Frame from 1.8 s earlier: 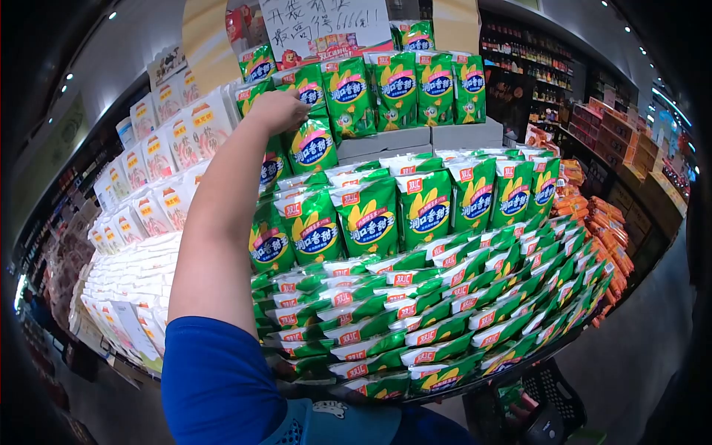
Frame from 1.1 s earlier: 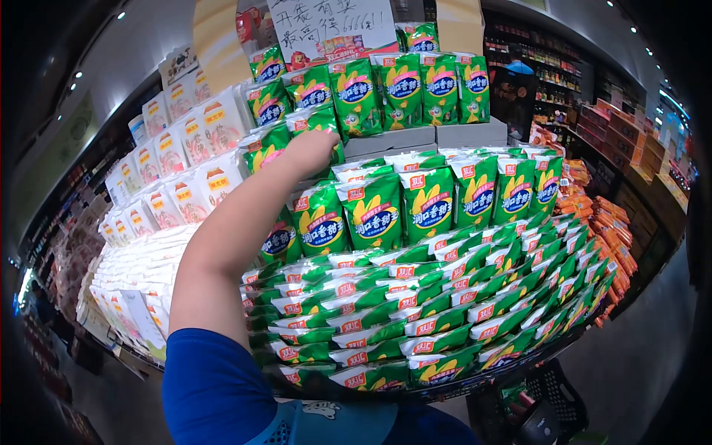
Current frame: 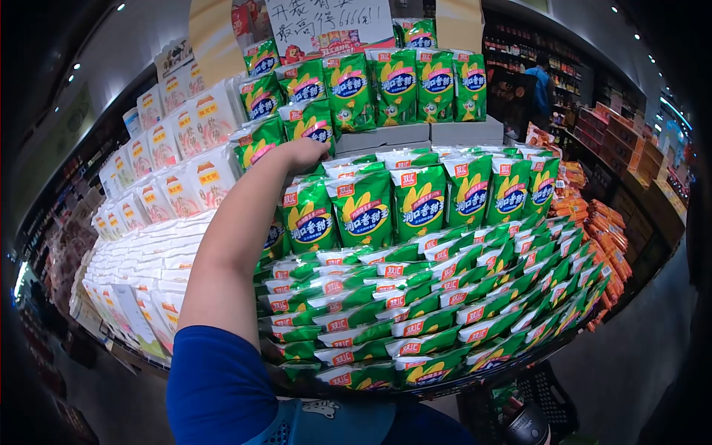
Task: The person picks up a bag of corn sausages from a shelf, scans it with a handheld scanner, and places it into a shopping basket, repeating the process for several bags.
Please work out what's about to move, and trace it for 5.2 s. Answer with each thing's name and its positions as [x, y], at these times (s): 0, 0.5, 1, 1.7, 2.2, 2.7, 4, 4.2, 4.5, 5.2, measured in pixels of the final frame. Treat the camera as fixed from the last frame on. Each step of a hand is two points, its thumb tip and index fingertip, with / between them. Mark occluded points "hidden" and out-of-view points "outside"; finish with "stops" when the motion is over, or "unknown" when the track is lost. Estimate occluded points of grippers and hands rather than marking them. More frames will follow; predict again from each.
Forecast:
green corn sausage bag: hidden hidden hidden hidden hidden hidden hidden hidden [521, 418] [506, 425]
black handheld barcode scanner: [526, 426] [522, 421] [521, 420] [519, 423] [519, 422] [521, 424] outside outside outside outside
left hand: [330, 148]/[325, 160] [327, 145]/[317, 154] [314, 142]/[307, 143] [307, 144]/[305, 130] [311, 144]/[311, 117] [314, 141]/[311, 116] [526, 424]/[525, 423] [520, 432]/[516, 430] [510, 424]/[513, 420] [502, 424]/[502, 425]
right hand: [497, 439]/[511, 414] [500, 437]/[511, 418] [500, 436]/[508, 418] [500, 437]/[508, 421] [501, 436]/[509, 420] [502, 436]/[510, 419] outside outside outside outside

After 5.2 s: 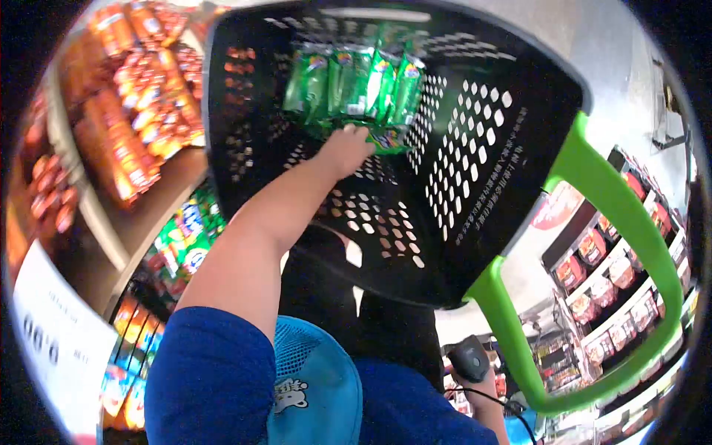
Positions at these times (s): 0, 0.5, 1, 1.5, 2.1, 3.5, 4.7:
green corn sausage bag: [370, 139] outside outside outside outside outside outside
black handheld barcode scanner: [468, 358] outside hidden hidden hidden hidden outside
left hand: [359, 153]/[363, 149] outside unknown
right hand: [452, 374]/[465, 355] outside unknown

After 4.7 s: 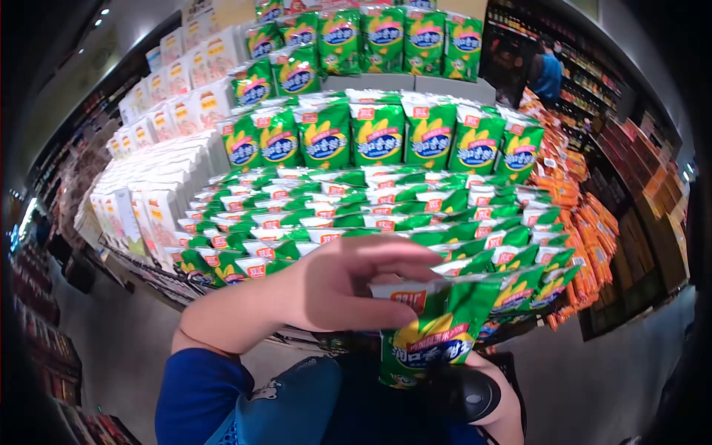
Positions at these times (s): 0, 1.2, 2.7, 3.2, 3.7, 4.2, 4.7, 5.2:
green corn sausage bag: [434, 330] [286, 58] [295, 76] stops
green corn sausage bag: hidden hidden hidden hidden hidden hidden [476, 383] [464, 390]
black handheld barcode scanner: [467, 395] [389, 354] [395, 366] [387, 366] [476, 425] outside outside outside
left hand: [410, 317]/[438, 265] [275, 37]/[278, 34] [269, 50]/[264, 50] [194, 67]/[198, 73] [401, 403]/[404, 395] [460, 412]/[455, 409] [468, 392]/[465, 388] [456, 395]/[454, 391]
right hand: [422, 399]/[412, 364] [357, 371]/[389, 318] [363, 385]/[393, 338] [363, 387]/[385, 343] outside/[477, 413] outside outside outside

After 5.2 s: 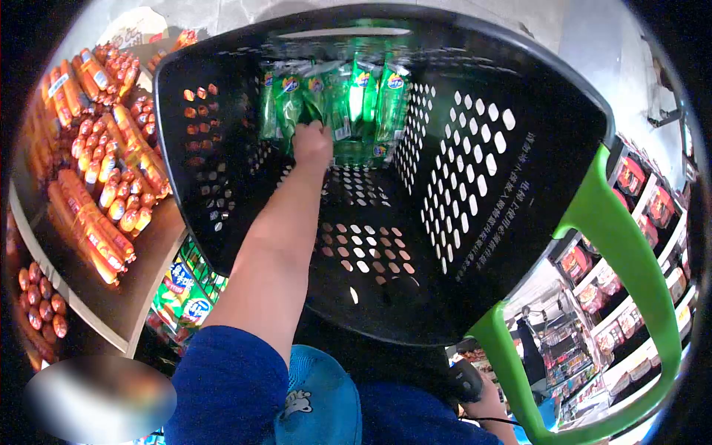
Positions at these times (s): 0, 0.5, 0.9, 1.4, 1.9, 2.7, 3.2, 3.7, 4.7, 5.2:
green corn sausage bag: [319, 107] [291, 310] hidden hidden hidden hidden hidden hidden hidden hidden
black handheld barcode scanner: [465, 380] [462, 430] hidden hidden hidden hidden hidden hidden hidden hidden
left hand: [328, 129]/[319, 132] [302, 342]/[262, 319] unknown
right hand: [451, 396]/[461, 369] outside/[462, 421] unknown

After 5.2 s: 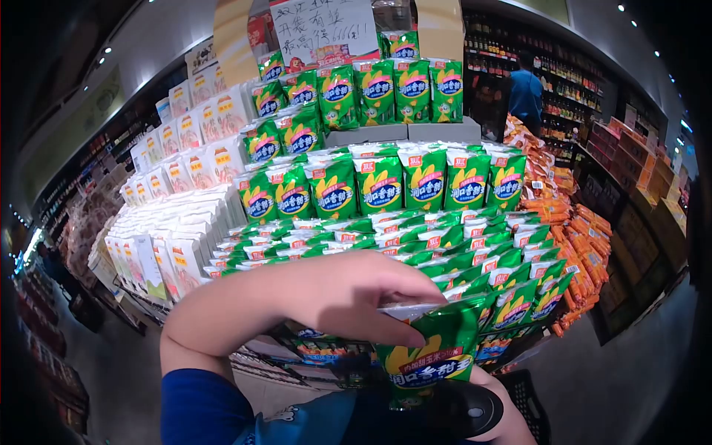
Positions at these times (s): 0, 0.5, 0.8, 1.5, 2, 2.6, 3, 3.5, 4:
green corn sausage bag: [429, 350] [355, 86] [355, 87] [343, 123] stops
black handheld barcode scanner: [469, 409] [468, 396] [460, 382] [447, 374] stops
left hand: [414, 341]/[441, 312] [329, 59]/[344, 59] [337, 67]/[344, 64] [338, 111]/[335, 108] [335, 114]/[331, 109] [332, 115]/[337, 98] [332, 114]/[332, 106] stops
right hand: [439, 427]/[427, 375] [441, 369]/[453, 338] [424, 393]/[457, 346] [415, 383]/[448, 347] [417, 383]/[448, 345] [420, 388]/[449, 351] [417, 387]/[445, 347] [418, 389]/[446, 347] [421, 392]/[448, 351]

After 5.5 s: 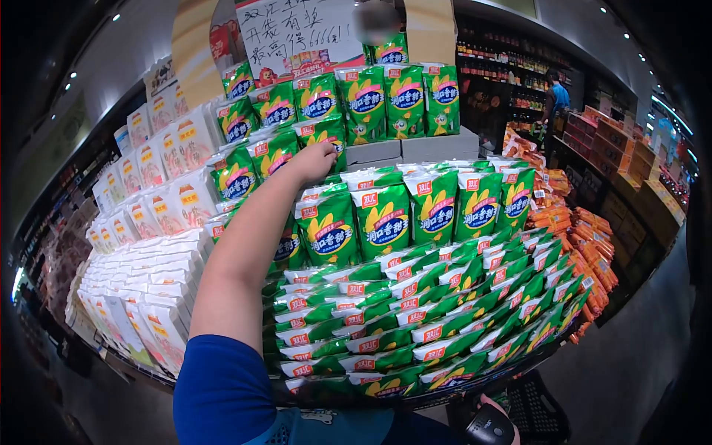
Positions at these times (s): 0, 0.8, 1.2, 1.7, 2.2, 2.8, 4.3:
green corn sausage bag: [324, 142] [326, 143] [327, 142] [326, 143] [324, 145] [325, 146] [535, 215]
black handheld barcode scanner: [489, 426] [492, 425] [492, 425] [491, 426] [484, 430] [487, 435] [536, 440]
left hand: [334, 156]/[335, 159] [338, 164]/[335, 168] [340, 164]/[335, 172] [342, 154]/[339, 168] [339, 149]/[335, 150] [334, 145]/[331, 145] [533, 436]/[535, 424]
right hand: outside/[488, 399] [469, 444]/[489, 398] [471, 443]/[490, 398] outside/[489, 402] outside/[478, 411] outside/[480, 420] outside/[535, 436]

